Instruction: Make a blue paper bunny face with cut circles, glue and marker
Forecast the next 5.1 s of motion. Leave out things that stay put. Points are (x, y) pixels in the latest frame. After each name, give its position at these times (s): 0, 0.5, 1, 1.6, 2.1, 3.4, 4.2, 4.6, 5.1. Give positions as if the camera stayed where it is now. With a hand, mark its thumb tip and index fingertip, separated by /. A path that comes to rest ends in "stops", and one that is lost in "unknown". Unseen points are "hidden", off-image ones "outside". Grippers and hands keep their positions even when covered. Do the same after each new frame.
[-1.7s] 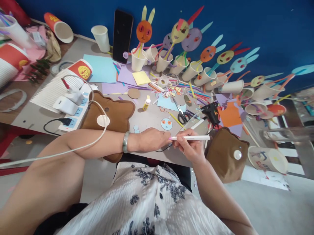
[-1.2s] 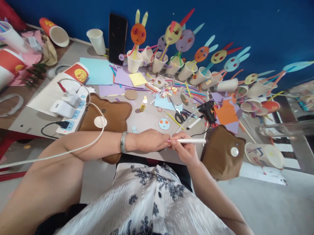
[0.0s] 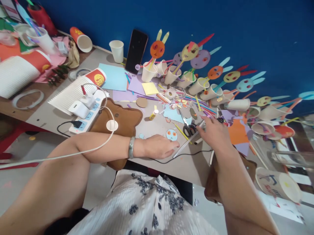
yellow paper bunny ear: hidden hidden hidden (158, 123) (158, 123) (158, 124) (175, 128) (176, 133) (173, 132)
yellow paper bunny ear: hidden hidden hidden hidden (184, 101) hidden (177, 127) (177, 133) (175, 132)
left hand: (172, 150)/(175, 147) (170, 151)/(171, 150) (170, 151)/(171, 151) (170, 151)/(169, 151) (169, 151)/(169, 151) (169, 152)/(171, 153) (178, 129)/(173, 129) (176, 133)/(172, 134) (172, 136)/(173, 133)
right hand: (199, 124)/(200, 117) (156, 106)/(156, 104) (159, 112)/(159, 112) (179, 106)/(179, 106) (188, 104)/(186, 104) (161, 123)/(158, 121) (177, 128)/(182, 131) (173, 134)/(175, 130) (174, 137)/(177, 139)

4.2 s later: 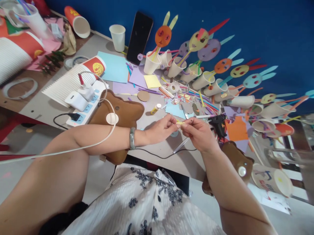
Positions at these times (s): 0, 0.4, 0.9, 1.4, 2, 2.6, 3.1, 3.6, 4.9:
yellow paper bunny ear: (179, 123) (178, 129) (176, 128) (161, 119) stops
yellow paper bunny ear: (180, 123) (179, 128) (177, 128) (163, 121) (168, 121) (166, 120) stops
left hand: (181, 125)/(175, 125) (179, 128)/(174, 129) (175, 132)/(176, 129) (171, 145)/(171, 146) (170, 143)/(170, 133) (167, 149)/(168, 131) (166, 149)/(167, 132) (171, 149)/(171, 135) (147, 119)/(141, 116)
right hand: (181, 123)/(185, 127) (176, 129)/(178, 125) (176, 132)/(180, 134) (160, 120)/(167, 124) (174, 123)/(169, 122) (173, 130)/(165, 126) (175, 131)/(164, 122) (179, 126)/(171, 118) (181, 121)/(177, 118)

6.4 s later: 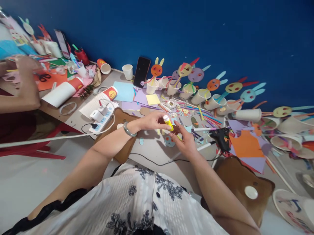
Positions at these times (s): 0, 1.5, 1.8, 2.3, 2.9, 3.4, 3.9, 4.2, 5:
yellow glue stick: (168, 123) (167, 133) (166, 132) (164, 132) (166, 131) (164, 133) (164, 132) (166, 131) (168, 134)
left hand: (172, 129)/(166, 125) (157, 128)/(159, 129) stops
right hand: (169, 133)/(172, 120) (165, 133)/(165, 130) (164, 133)/(164, 132) (162, 133)/(162, 132) (165, 132)/(165, 131) (161, 134)/(162, 135) (161, 134)/(162, 133) (163, 132)/(164, 131) (165, 132)/(165, 133)

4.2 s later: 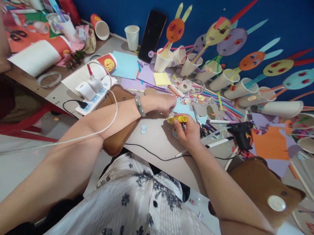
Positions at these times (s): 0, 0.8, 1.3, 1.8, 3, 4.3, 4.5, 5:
yellow glue stick: (178, 119) (180, 123) (177, 125) (177, 124) (176, 125) (177, 125) (176, 125) (175, 127)
right hand: (173, 120)/(173, 119) (176, 121)/(174, 122) (173, 122)/(169, 124) (174, 122)/(168, 122) (173, 122)/(167, 121) (174, 120)/(168, 123) (174, 120)/(168, 121) (171, 123)/(165, 126)

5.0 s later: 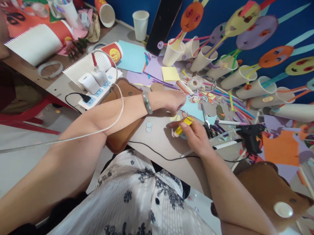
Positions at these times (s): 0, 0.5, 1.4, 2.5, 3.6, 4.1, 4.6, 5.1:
yellow glue stick: (184, 126) (186, 120) (182, 119) (184, 119) (183, 119) (186, 125) (183, 126) (181, 129)
right hand: (180, 122)/(172, 124) (180, 120)/(182, 119) (177, 120)/(177, 117) (180, 119)/(180, 119) (179, 118)/(178, 118) (182, 122)/(178, 124) (177, 125)/(173, 124) (175, 128)/(173, 128)

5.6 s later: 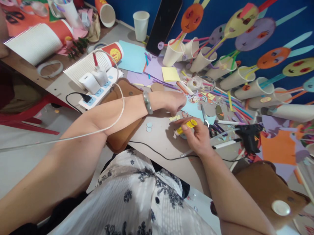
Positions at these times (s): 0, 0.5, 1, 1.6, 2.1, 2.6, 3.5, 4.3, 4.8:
yellow glue stick: (186, 127) (181, 121) (196, 120) (192, 121) (189, 121) (189, 121) (188, 121) (189, 120) (190, 119)
left hand: (171, 114)/(175, 115) (173, 115)/(175, 113) (171, 113)/(174, 113) (177, 113)/(178, 112) (177, 114)/(179, 112) (178, 116)/(180, 112) stops
right hand: (182, 124)/(178, 125) (175, 123)/(175, 119) (194, 117)/(191, 118) (187, 120)/(187, 120) (183, 121)/(183, 120) (183, 121)/(183, 120) (182, 121)/(182, 121) (183, 121)/(184, 123) (183, 118)/(187, 122)

